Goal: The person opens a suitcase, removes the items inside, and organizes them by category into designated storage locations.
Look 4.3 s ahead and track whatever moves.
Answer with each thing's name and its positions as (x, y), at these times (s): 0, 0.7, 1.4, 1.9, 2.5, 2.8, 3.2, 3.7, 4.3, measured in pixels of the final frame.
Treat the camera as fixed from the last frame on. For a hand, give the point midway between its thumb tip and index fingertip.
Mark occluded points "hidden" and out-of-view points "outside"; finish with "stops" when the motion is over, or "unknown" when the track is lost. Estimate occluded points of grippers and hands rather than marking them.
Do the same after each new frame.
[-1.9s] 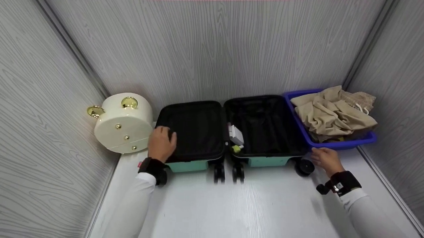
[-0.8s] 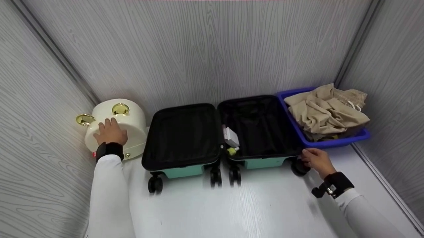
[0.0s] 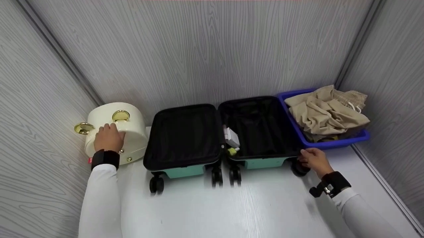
cream round drawer organizer with gold ears and knobs: (118, 134) (117, 135) (117, 136) (115, 137) (114, 143) (113, 144) (113, 145) (111, 149) (104, 167)
left hand: (116, 128) (115, 127) (114, 129) (111, 131) (111, 134) (97, 126) (81, 137) (83, 143) (76, 163)

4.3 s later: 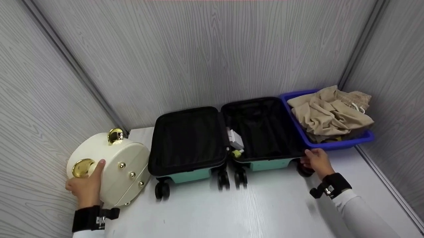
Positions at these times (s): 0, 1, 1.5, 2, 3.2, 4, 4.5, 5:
cream round drawer organizer with gold ears and knobs: (110, 168) (112, 171) (112, 177) (108, 184) (127, 216) (175, 204) (183, 199) (185, 199)
left hand: (83, 164) (81, 154) (83, 154) (83, 164) (105, 199) (152, 179) (162, 172) (169, 169)

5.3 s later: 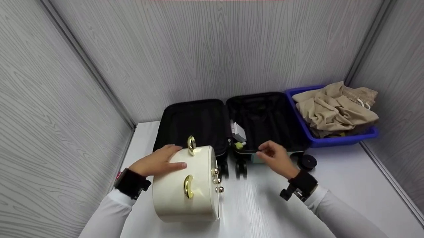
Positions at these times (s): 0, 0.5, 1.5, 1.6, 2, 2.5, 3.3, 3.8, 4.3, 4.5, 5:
right hand: (255, 149) (214, 166) (211, 175) (214, 176) (224, 176) (223, 176) (239, 123) (236, 125) (234, 125) stops

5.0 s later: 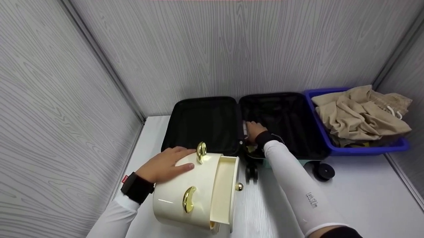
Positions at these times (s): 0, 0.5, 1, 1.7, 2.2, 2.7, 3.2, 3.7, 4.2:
small white box: (246, 131) (253, 130) (242, 125) (225, 173) (219, 178) (222, 181) (222, 184) (222, 184) hidden
right hand: (243, 127) (249, 128) (238, 121) (218, 169) (215, 174) (214, 171) (235, 179) (232, 186) (218, 183)

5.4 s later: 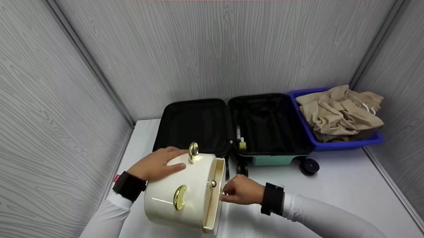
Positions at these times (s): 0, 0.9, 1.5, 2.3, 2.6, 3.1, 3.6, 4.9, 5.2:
small yellow-green bottle with white cap: (242, 144) (242, 144) (242, 144) (242, 143) (242, 144) (243, 141) (248, 135) (220, 193) (221, 193)
right hand: (223, 196) (238, 179) (246, 127) (240, 140) (239, 143) (239, 141) (244, 133) (216, 188) (217, 188)

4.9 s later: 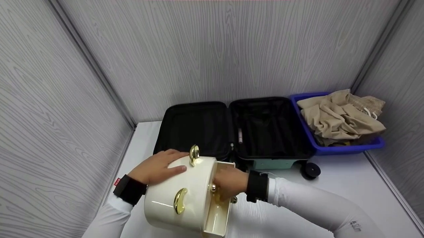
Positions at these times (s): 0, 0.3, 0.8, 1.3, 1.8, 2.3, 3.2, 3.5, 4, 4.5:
right hand: (216, 191) (217, 192) (222, 182) (238, 199) (226, 197) (214, 196) (215, 204) (218, 206) (228, 208) (237, 199)

